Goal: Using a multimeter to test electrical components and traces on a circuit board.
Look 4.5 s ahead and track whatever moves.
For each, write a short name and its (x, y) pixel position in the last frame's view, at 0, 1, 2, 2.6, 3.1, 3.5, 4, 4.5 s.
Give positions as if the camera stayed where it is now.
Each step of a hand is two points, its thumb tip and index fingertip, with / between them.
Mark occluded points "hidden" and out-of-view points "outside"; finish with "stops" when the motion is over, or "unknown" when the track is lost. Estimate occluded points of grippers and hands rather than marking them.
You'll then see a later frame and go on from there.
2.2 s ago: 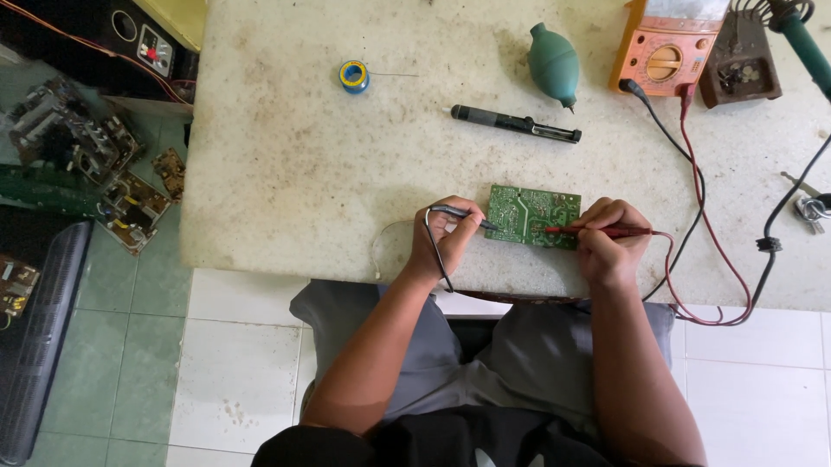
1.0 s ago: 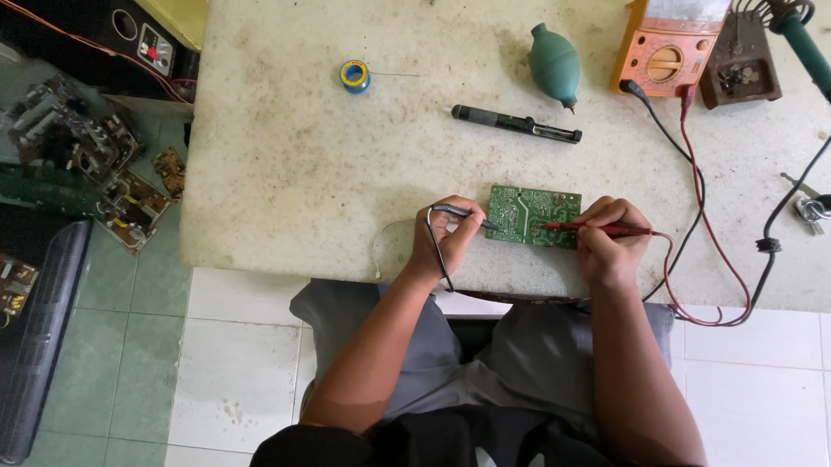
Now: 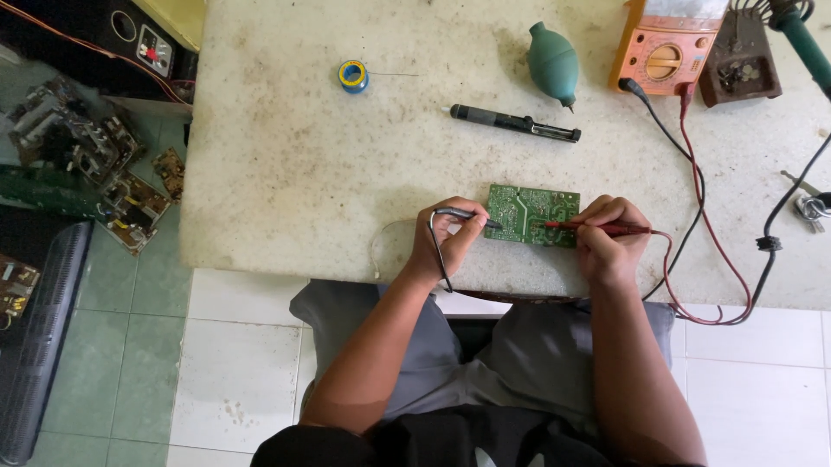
right hand: (579, 230)/(596, 230) (579, 230)/(594, 231) (580, 236)/(598, 235) (581, 236)/(599, 234) (580, 236)/(600, 235) (581, 236)/(599, 234) (583, 234)/(601, 231) (560, 227)/(572, 225)

